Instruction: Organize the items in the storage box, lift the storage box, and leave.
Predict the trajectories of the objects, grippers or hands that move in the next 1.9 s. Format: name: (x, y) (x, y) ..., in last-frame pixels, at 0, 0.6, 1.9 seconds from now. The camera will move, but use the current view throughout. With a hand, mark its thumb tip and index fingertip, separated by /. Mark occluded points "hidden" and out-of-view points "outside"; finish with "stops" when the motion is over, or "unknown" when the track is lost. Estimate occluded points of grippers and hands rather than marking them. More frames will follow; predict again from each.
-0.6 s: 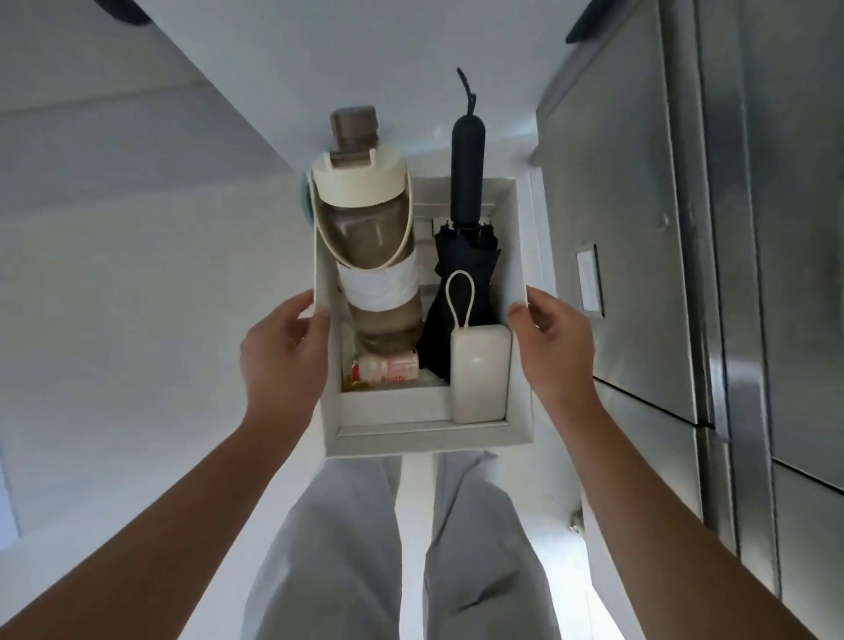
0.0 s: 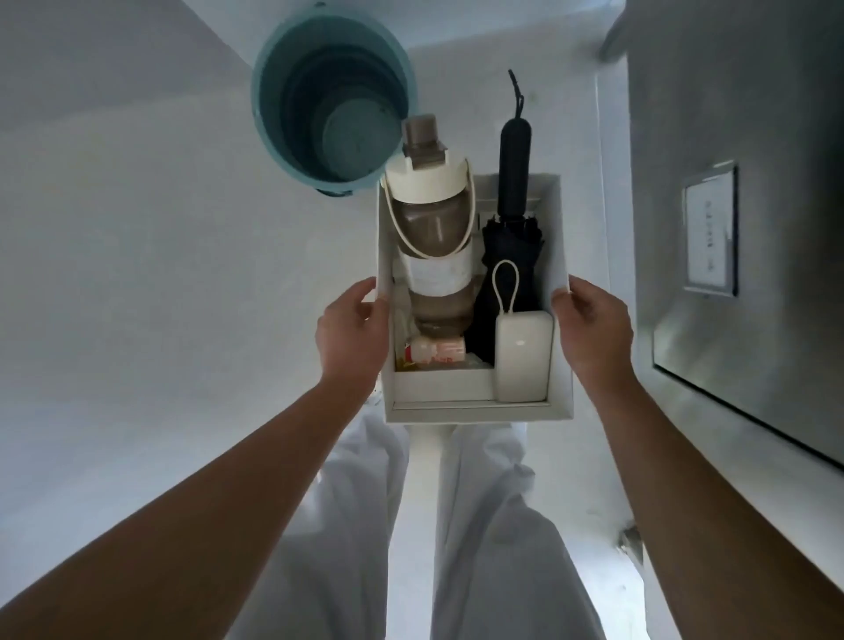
white storage box with items: (475, 298) (434, 326) (407, 328)
left hand: (380, 292)/(385, 279) (359, 327)/(360, 316) (335, 337)/(336, 323)
right hand: (562, 291)/(571, 318) (505, 314)/(507, 331) (470, 329)/(476, 343)

